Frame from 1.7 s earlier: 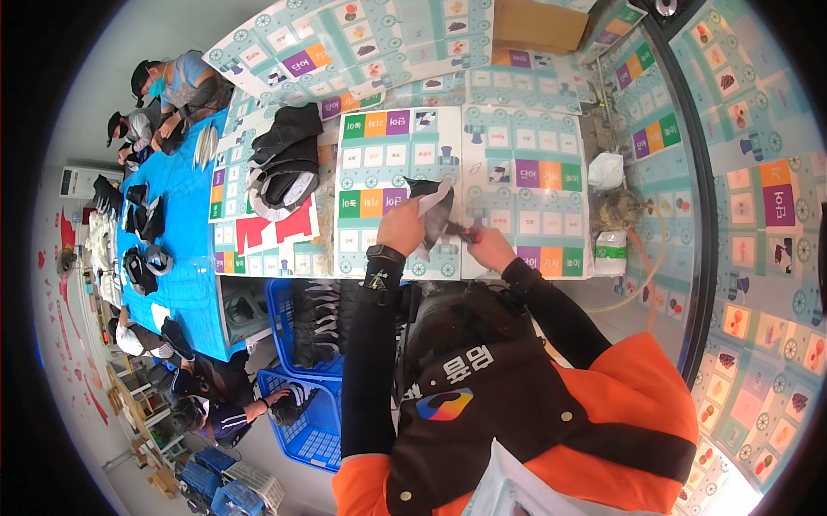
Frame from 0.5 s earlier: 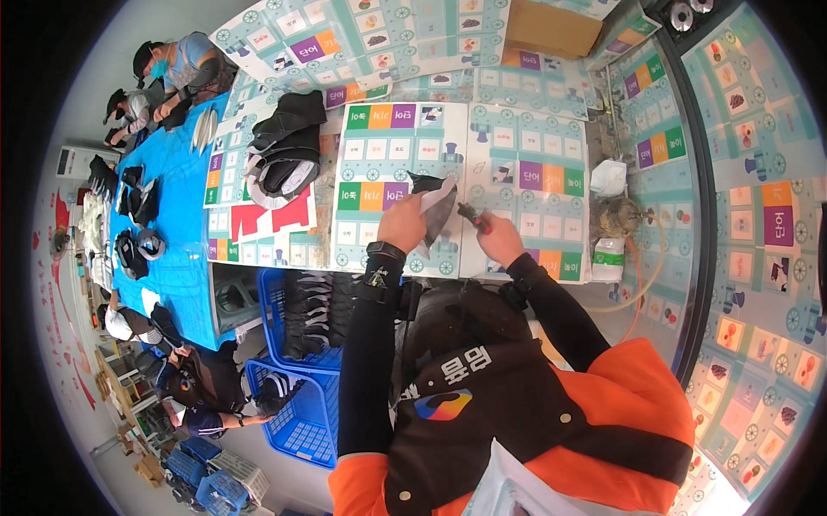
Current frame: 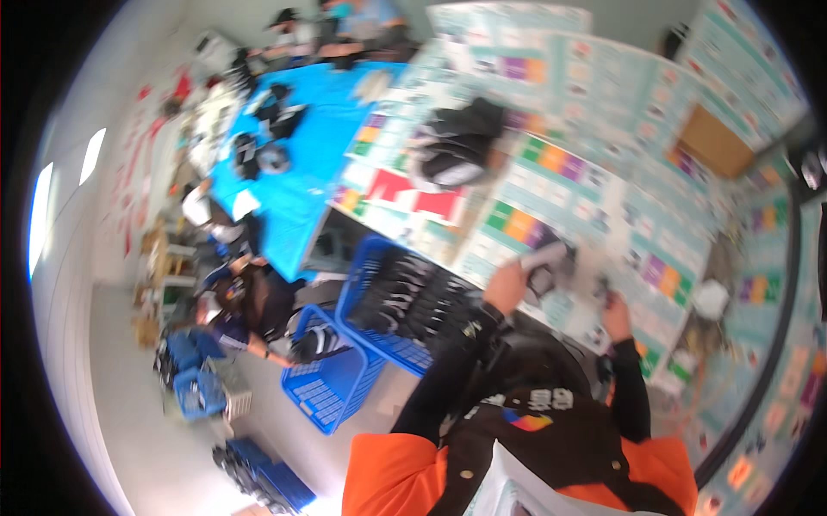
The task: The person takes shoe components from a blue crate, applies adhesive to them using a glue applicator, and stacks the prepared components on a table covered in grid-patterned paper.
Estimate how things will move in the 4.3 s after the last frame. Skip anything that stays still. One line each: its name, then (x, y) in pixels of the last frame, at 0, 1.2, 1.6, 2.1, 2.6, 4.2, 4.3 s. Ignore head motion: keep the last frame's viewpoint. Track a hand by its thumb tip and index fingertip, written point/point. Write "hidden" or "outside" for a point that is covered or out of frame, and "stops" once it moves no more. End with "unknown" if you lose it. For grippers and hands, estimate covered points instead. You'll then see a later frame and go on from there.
glue spray gun with hose: (603, 292) (629, 293) stops
black and gray shoe upper: (548, 264) (297, 133) stops
black and gray shoe upper: (448, 161) (439, 167) (427, 226) (436, 274) (509, 282) (542, 260) (544, 258)
left hand: (525, 271)/(519, 269) (447, 151)/(455, 132) (431, 230)/(435, 224) (425, 267)/(419, 253) (488, 274)/(484, 260) (511, 258)/(510, 249) (519, 255)/(517, 244)
right hand: (602, 302)/(605, 294) (629, 403)/(633, 400) (614, 325)/(617, 317) (521, 300)/(527, 286) (544, 264)/(546, 257) (586, 265)/(590, 256) (588, 270)/(594, 261)

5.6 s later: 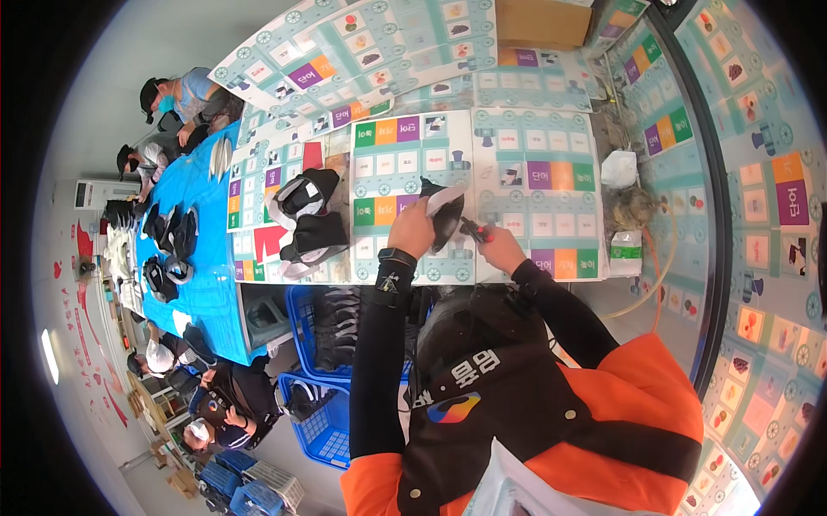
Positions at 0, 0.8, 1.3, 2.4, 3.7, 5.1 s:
glue spray gun with hose: (474, 231) (458, 240) (474, 231) (475, 232) (469, 244) (481, 229)
black and gray shoe upper: (442, 213) (422, 226) (429, 219) (429, 215) (434, 221) (438, 215)
left hand: (426, 217)/(423, 200) (407, 242)/(406, 225) (420, 230)/(419, 212) (424, 227)/(421, 211) (417, 234)/(416, 211) (425, 224)/(423, 204)
right hand: (479, 246)/(480, 240) (467, 250)/(462, 245) (486, 238)/(479, 235) (488, 240)/(480, 238) (475, 256)/(474, 255) (487, 239)/(487, 233)

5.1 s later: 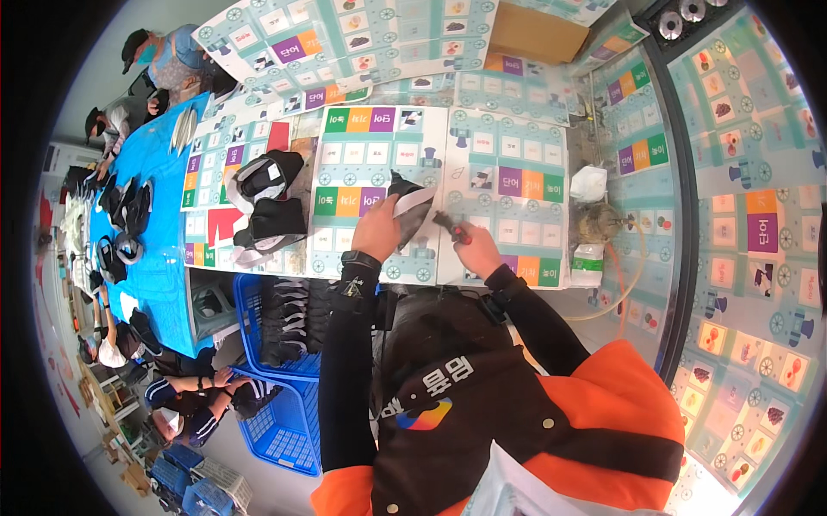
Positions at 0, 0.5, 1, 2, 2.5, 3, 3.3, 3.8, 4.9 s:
glue spray gun with hose: (452, 228) (451, 232) (487, 209) (486, 216) (486, 216) (486, 216) (486, 216) (486, 216) (494, 202)
black and gray shoe upper: (410, 209) (411, 206) (353, 241) hidden hidden hidden hidden hidden hidden
black and gray shoe upper: (270, 226) (270, 226) (270, 226) (279, 228) (302, 289) (311, 308) (321, 304) (353, 254) (401, 203)
left hand: (395, 217)/(395, 197) (395, 218)/(395, 197) (324, 260)/(326, 257) (257, 238)/(250, 232) (291, 298)/(272, 286) (273, 302)/(280, 302) (276, 286)/(290, 281) (322, 295)/(291, 261) (388, 210)/(382, 207)
right hand: (457, 239)/(457, 233) (454, 242)/(455, 241) (480, 225)/(483, 213) (433, 245)/(430, 228) (308, 255)/(281, 247) (306, 283)/(303, 272) (307, 271)/(304, 258) (397, 194)/(388, 182) (485, 223)/(495, 204)

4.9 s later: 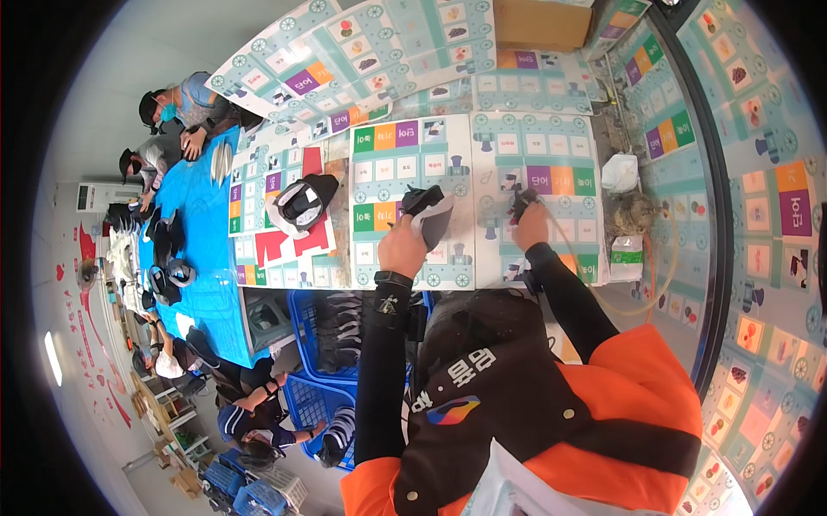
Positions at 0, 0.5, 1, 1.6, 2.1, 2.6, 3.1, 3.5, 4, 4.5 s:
glue spray gun with hose: (522, 204) (465, 234) (455, 236) (452, 244) (456, 247) (465, 230) (470, 227) (510, 210) (510, 215) (503, 224)
black and gray shoe upper: (428, 217) (428, 217) (428, 217) (426, 222) (429, 217) (436, 207) (440, 205) (404, 234) (172, 239) (172, 239)
left hand: (415, 225)/(410, 222) (416, 230)/(411, 219) (414, 238)/(407, 224) (408, 242)/(402, 229) (408, 237)/(404, 223) (416, 219)/(413, 213) (416, 215)/(412, 210) (351, 265)/(347, 260) (266, 267)/(248, 266) (306, 198)/(305, 190)
right hand: (518, 224)/(526, 204) (473, 246)/(471, 246) (467, 242)/(467, 240) (465, 250)/(461, 244) (469, 256)/(465, 251) (473, 238)/(473, 236) (480, 236)/(478, 232) (521, 224)/(523, 210) (519, 221)/(517, 211) (541, 263)/(540, 252)

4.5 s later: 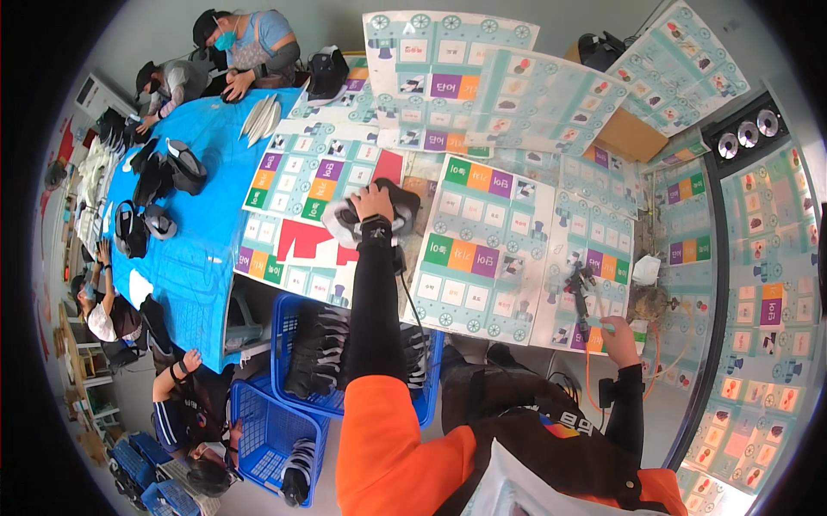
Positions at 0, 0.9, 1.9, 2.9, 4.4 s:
black and gray shoe upper: (375, 213) (444, 329) (474, 341) (466, 335) (477, 343)
left hand: (385, 197)/(386, 188) (429, 342)/(411, 334) (465, 345)/(451, 329) (438, 334)/(441, 331) (456, 302)/(456, 304)
right hand: (605, 329)/(605, 321) (642, 389)/(643, 394) (499, 305)/(491, 298) (481, 294)/(484, 290) (490, 314)/(466, 305)

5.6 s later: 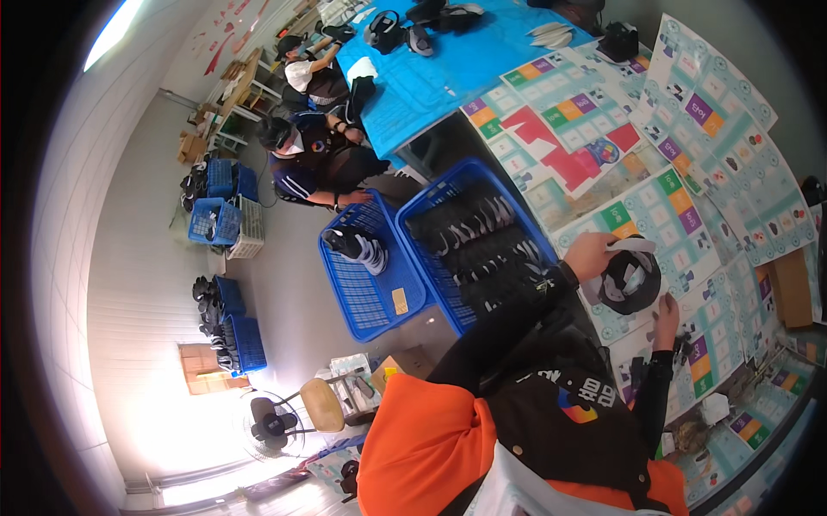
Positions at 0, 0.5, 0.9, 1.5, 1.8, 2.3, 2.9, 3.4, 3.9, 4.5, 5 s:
glue spray gun with hose: (680, 351) (667, 346) (688, 345) (667, 309) (666, 304) (662, 304) (658, 312) (665, 304) (672, 306) (679, 337) (692, 342)
black and gray shoe upper: (627, 276) (630, 253) (655, 270) (657, 272) (656, 271) (653, 272) (655, 276) (655, 273) (655, 272) (639, 273) (479, 82)
left hand: (618, 252)/(619, 243) (618, 244)/(629, 231) (653, 268)/(661, 257) (653, 265)/(659, 256) (650, 266)/(656, 255) (645, 268)/(653, 257) (645, 271)/(654, 259) (664, 270)/(661, 253) (663, 271)/(659, 255) (615, 257)/(614, 249) (497, 157)/(498, 150)
right hand: (664, 297)/(666, 293) (651, 353)/(668, 358) (672, 357)/(676, 348) (654, 320)/(653, 312) (655, 313)/(654, 307) (650, 315)/(649, 304) (643, 324)/(645, 313) (654, 317)/(654, 310) (658, 320)/(658, 313) (664, 336)/(675, 328) (668, 345)/(675, 336)

